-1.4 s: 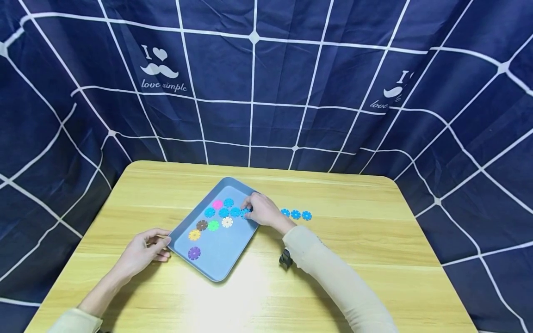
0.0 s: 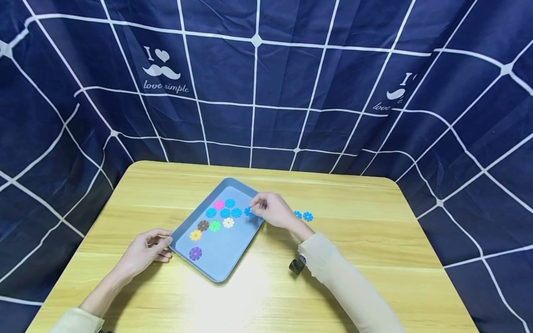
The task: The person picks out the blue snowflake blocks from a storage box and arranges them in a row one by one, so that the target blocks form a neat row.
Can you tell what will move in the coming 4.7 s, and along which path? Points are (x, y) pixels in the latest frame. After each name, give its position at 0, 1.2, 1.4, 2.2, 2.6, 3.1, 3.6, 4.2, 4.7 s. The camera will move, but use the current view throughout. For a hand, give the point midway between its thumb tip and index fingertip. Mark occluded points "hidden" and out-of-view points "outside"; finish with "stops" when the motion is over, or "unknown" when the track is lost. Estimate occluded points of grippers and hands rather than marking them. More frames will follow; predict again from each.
blue snowflake block: (249, 212) (284, 213) (291, 212) (312, 213) (317, 214) stops
right hand: (258, 210) (295, 212) (302, 212) (323, 212) (329, 213) stops

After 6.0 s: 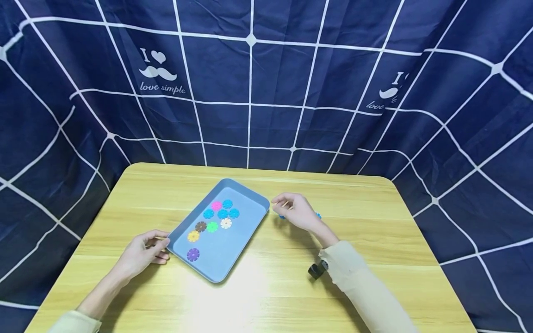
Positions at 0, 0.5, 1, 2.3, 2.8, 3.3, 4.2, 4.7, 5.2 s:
blue snowflake block: (234, 214) (234, 214) (234, 214) (234, 214) (233, 214) (234, 215) (233, 214) (236, 211) (245, 209)
right hand: (280, 206) (262, 207) (248, 211) (240, 213) (240, 215) (241, 217) (242, 213) (245, 210) (255, 207)

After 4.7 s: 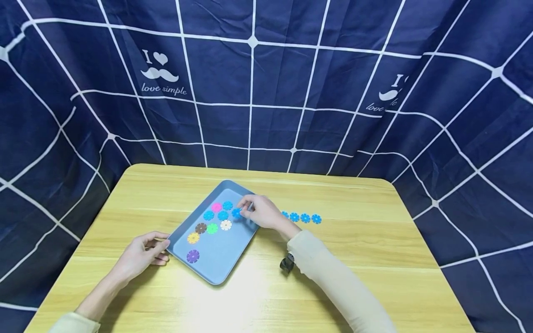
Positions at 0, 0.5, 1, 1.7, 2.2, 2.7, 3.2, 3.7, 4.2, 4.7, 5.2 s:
blue snowflake block: (236, 213) (246, 211) (266, 210) (299, 210) (315, 211) (323, 214) (326, 217) stops
right hand: (246, 212) (256, 209) (277, 209) (310, 211) (326, 211) (334, 213) (338, 215) stops

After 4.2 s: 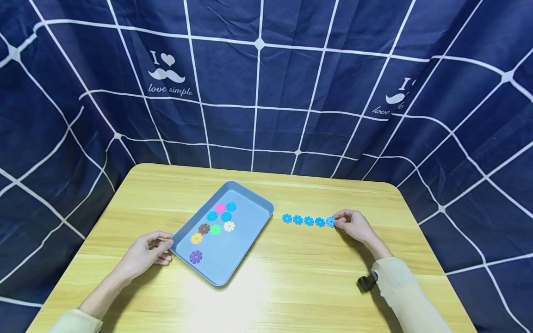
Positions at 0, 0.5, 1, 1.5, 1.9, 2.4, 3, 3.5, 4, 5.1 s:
right hand: (343, 221) (343, 222) (342, 222) (336, 219) (312, 215) (277, 210) (250, 208) (241, 210) (237, 207) (236, 211)

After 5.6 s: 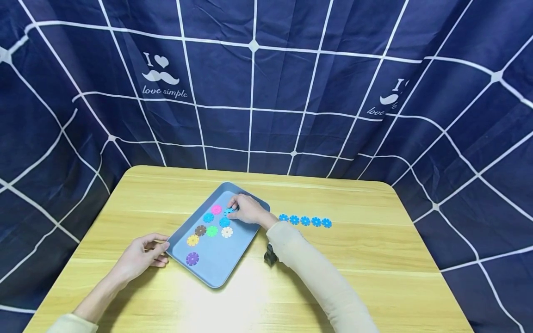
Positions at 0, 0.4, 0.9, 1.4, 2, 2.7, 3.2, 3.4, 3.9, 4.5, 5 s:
blue snowflake block: (228, 212) (229, 211) (233, 211) (238, 211) (244, 213) (265, 217) (288, 219) (298, 219) (318, 218) (335, 219) (338, 222)
right hand: (234, 213) (234, 211) (238, 210) (244, 210) (251, 212) (273, 217) (297, 219) (307, 219) (328, 218) (346, 217) (348, 221)

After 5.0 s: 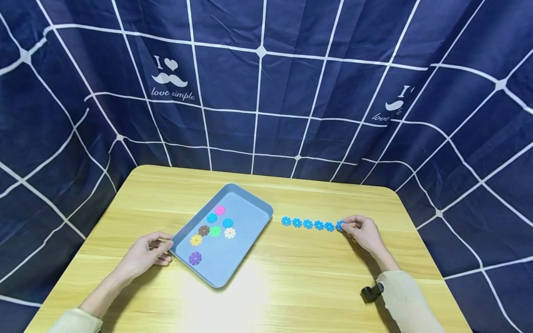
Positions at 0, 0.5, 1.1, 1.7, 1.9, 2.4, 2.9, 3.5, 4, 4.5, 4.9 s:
right hand: (351, 224) (351, 226) (349, 227) (346, 223) (340, 219) (308, 220) (277, 218) (253, 220) (241, 223) (236, 223) (233, 223)

